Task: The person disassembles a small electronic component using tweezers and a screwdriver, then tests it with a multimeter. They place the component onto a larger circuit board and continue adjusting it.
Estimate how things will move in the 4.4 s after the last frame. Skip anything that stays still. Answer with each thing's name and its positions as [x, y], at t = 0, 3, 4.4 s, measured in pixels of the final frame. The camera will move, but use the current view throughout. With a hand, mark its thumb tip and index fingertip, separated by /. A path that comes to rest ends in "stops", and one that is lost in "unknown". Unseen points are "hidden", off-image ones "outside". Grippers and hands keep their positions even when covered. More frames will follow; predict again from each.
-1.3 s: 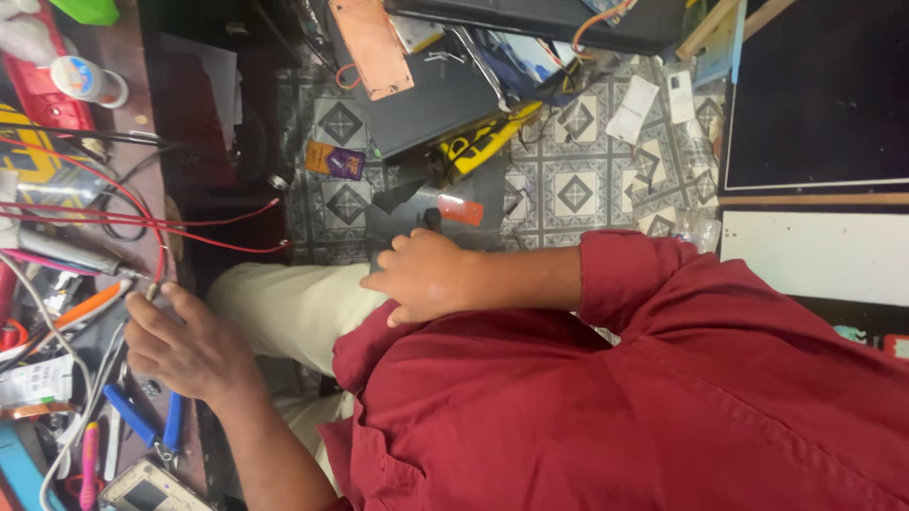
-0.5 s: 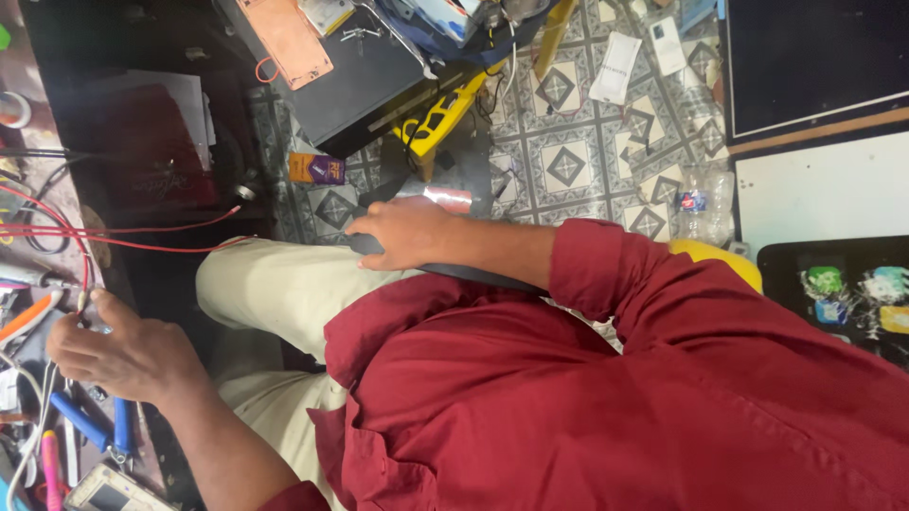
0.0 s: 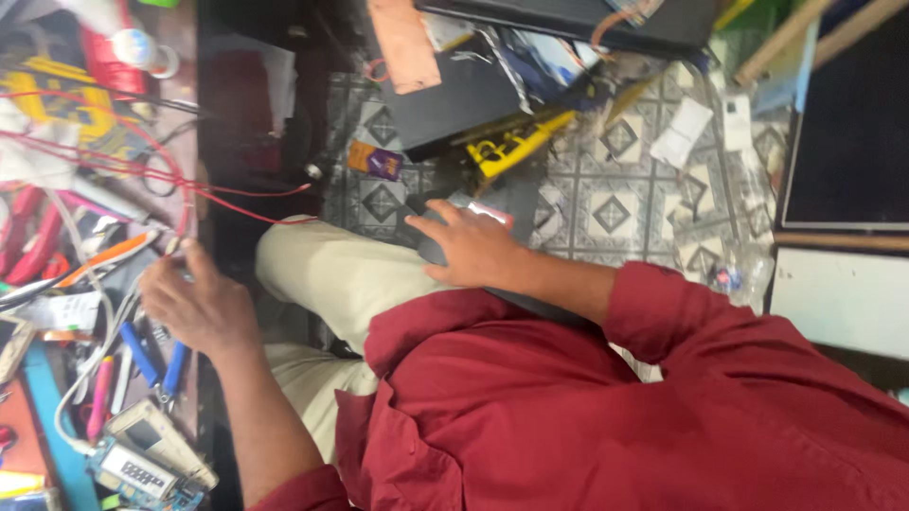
left hand: [193, 279]/[188, 253] [223, 241]/[213, 232] [225, 244]/[216, 233]

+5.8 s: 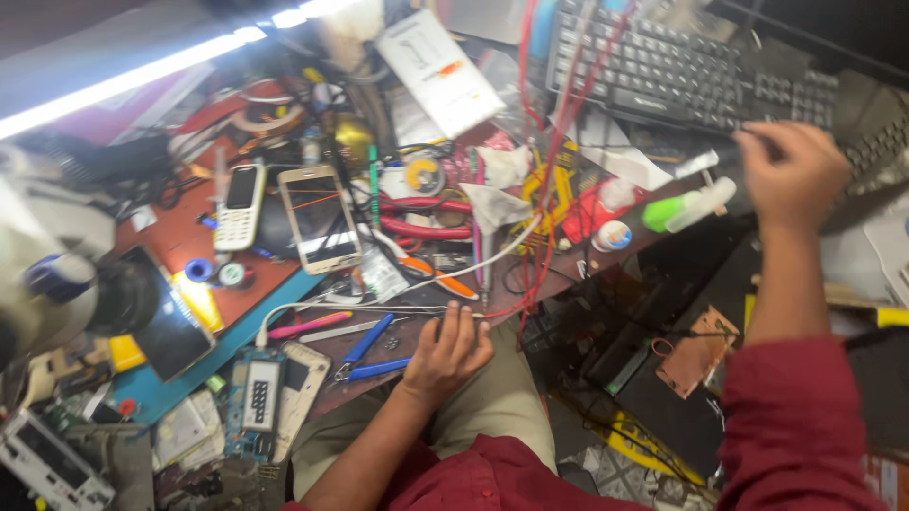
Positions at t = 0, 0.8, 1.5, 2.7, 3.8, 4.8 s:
white packet with orange label: [438, 74] [453, 60] [516, 34] [449, 120] [439, 164] [439, 164]
red bubble wrap pouch: [490, 153] [490, 153] [490, 153] hidden [473, 146] [495, 146]
right hand: [753, 150]/[762, 135] [483, 107]/[478, 62] [547, 66]/[535, 42] [458, 131]/[510, 74] [443, 52]/[440, 55] [493, 53]/[495, 37]

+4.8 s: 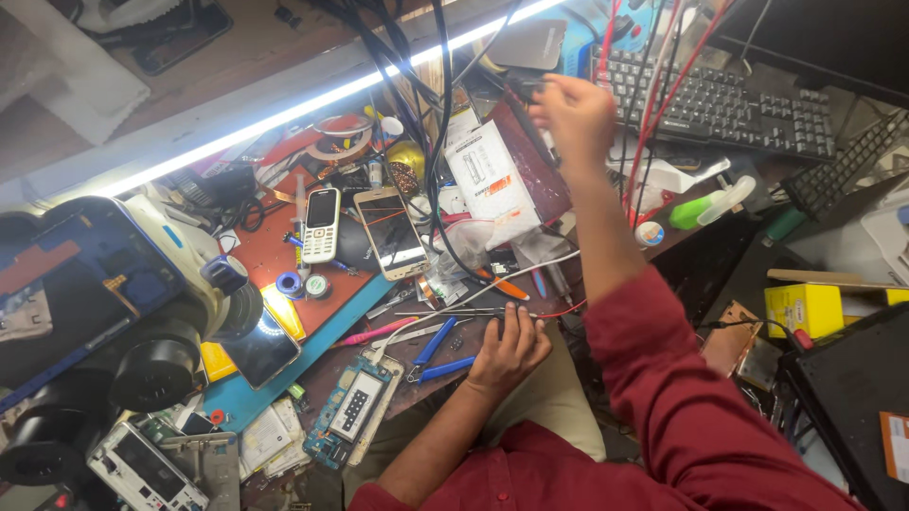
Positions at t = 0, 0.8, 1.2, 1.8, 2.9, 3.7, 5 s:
small black electronic component: [527, 88] [574, 276] [543, 378] [439, 488] [443, 508] outside outside
left hand: [536, 327]/[535, 325] [546, 349]/[541, 326] [469, 375]/[500, 362] [415, 509]/[425, 489] outside/[440, 506] outside outside
right hand: [544, 85]/[542, 73] [635, 290]/[605, 270] [596, 379]/[572, 363] [462, 475]/[451, 466] [461, 490]/[451, 483] [468, 505]/[451, 480] outside/[455, 499]

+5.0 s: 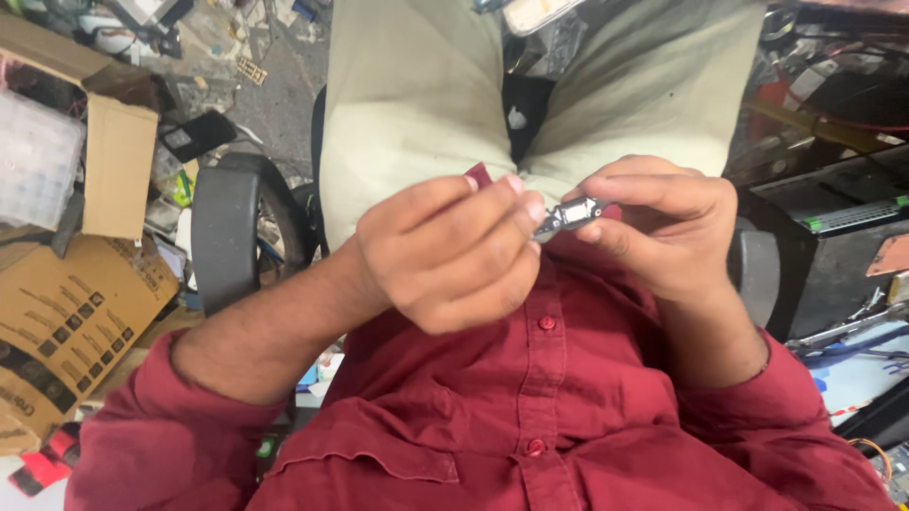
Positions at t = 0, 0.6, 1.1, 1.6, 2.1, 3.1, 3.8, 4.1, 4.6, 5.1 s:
small black electronic component: [568, 216] [525, 171] [504, 168] [512, 169] [514, 170] [511, 171] [525, 200] [519, 212] [518, 215] [510, 213]
silver metal tweezers: outside outside outside hidden hidden hidden [657, 278] [637, 284] [627, 278] [596, 291]
left hand: [509, 226]/[522, 238] [527, 185]/[537, 162] [530, 177]/[523, 164] [525, 184]/[542, 163] [487, 154]/[536, 160] [484, 156]/[535, 164] [519, 212]/[550, 194] [519, 224]/[547, 199] [519, 229]/[552, 210] [507, 222]/[534, 205]
right hand: [583, 228]/[591, 187] [594, 169]/[606, 131] outside outside outside outside [620, 240]/[656, 228] [609, 234]/[658, 243] [598, 234]/[647, 240] [567, 242]/[594, 227]

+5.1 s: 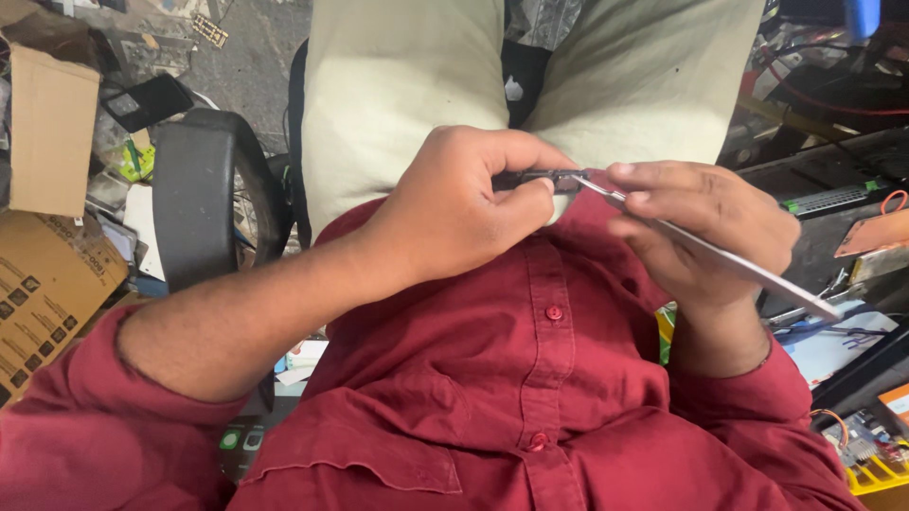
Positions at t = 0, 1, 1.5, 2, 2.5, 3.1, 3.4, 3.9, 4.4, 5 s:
small black electronic component: [545, 179] [537, 182] [546, 185] [539, 177] [534, 194] [526, 192] [529, 201] [531, 173] [531, 171] [540, 187]
silver metal tweezers: [706, 248] [690, 244] [711, 228] [690, 234] [684, 208] [678, 186] [674, 179] [687, 189] [688, 211] [679, 202]
left hand: [544, 188]/[571, 171] [539, 190]/[558, 176] [536, 200]/[557, 175] [524, 188]/[546, 165] [514, 205]/[538, 180] [518, 201]/[543, 183] [523, 210]/[547, 193] [522, 178]/[552, 170] [527, 182]/[555, 163] [526, 197]/[548, 171]
right hand: [606, 211]/[638, 194] [583, 216]/[608, 188] [604, 194]/[614, 183] [578, 193]/[595, 185] [583, 190]/[596, 185] [589, 184]/[592, 177] [602, 186]/[597, 183] [631, 181]/[641, 165] [606, 178]/[621, 177] [598, 179]/[604, 175]

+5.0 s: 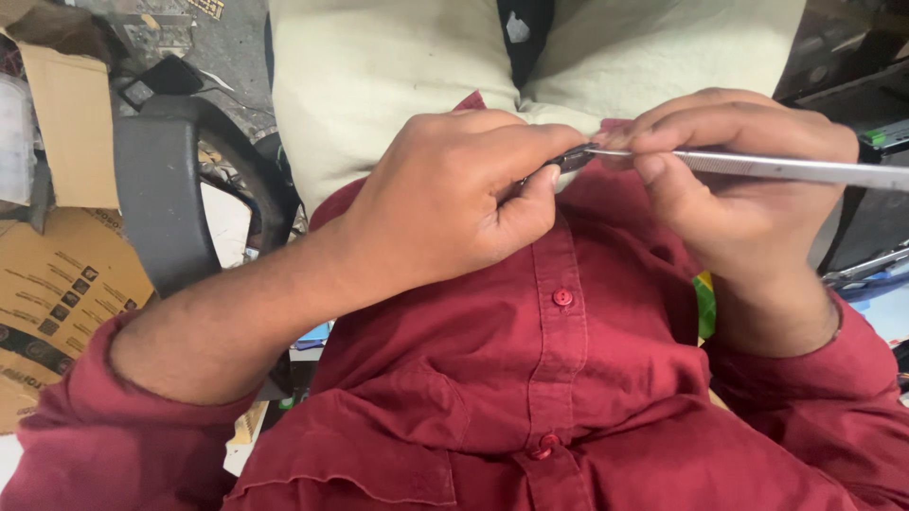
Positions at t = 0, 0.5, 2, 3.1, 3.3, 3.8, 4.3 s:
small black electronic component: [565, 160] [563, 174] [545, 165] [561, 156] [554, 156] [592, 158] [582, 172]
silver metal tweezers: [756, 166] [746, 147] [762, 127] [754, 178] [748, 187] [758, 185] [764, 163]
left hand: [548, 174]/[575, 139] [551, 185]/[580, 157] [558, 180]/[572, 170] [578, 168]/[569, 142] [572, 166]/[554, 158] [576, 174]/[587, 153] [569, 173]/[576, 150]
right hand: [641, 143]/[649, 136] [649, 146]/[646, 144] [712, 126]/[703, 120] [608, 162]/[656, 151] [603, 175]/[650, 166] [617, 168]/[672, 157] [661, 136]/[683, 107]

